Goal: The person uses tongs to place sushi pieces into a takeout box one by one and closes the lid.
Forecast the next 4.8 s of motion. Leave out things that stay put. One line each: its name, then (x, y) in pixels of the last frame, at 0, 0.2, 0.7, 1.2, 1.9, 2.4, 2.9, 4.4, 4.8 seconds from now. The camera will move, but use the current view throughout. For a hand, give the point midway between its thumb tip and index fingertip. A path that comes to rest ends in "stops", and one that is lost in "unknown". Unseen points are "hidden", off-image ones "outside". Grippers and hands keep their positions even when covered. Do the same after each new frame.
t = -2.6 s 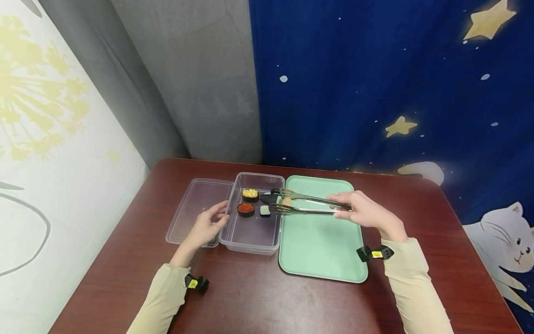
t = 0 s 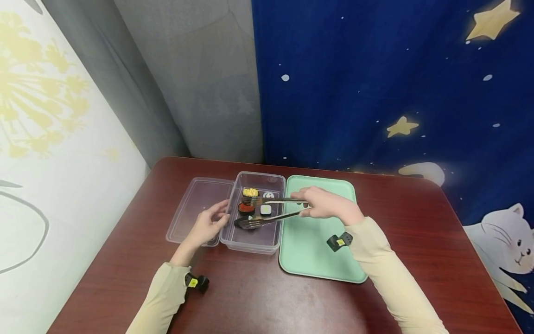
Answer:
metal tongs: (280, 208) (290, 204) (328, 194) (367, 206) (385, 222) (383, 228) (383, 233) (381, 236) (381, 236)
left hand: (223, 210) (222, 209) (223, 209) (223, 209) (223, 209) (223, 209) (223, 209) (164, 213) (167, 213)
right hand: (290, 208) (301, 204) (338, 206) (374, 220) (389, 234) (384, 242) (383, 244) (238, 202) (199, 210)

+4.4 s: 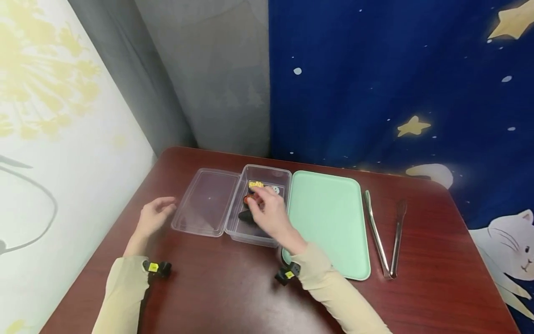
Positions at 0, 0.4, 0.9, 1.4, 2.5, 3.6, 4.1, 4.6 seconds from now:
clear plastic lid: (207, 201) (207, 201) (206, 201) (197, 206) (173, 184) (165, 175) (178, 175) (214, 170)
left hand: (169, 203) (172, 203) (170, 205) (160, 211) (137, 192) (131, 175) (141, 171) (180, 169)
right hand: (245, 195) (205, 202) (194, 208) (199, 211) (195, 184) (202, 174) (213, 170) (243, 164)

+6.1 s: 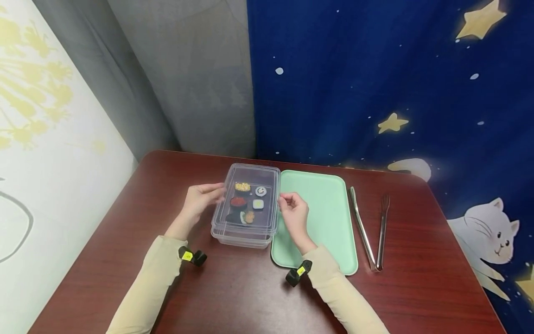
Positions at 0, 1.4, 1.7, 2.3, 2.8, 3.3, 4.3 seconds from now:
left hand: (218, 188) (217, 195) (218, 186) (228, 169) (227, 169) (228, 170) (209, 231)
right hand: (275, 198) (270, 205) (271, 193) (269, 174) (268, 175) (270, 173) (264, 238)

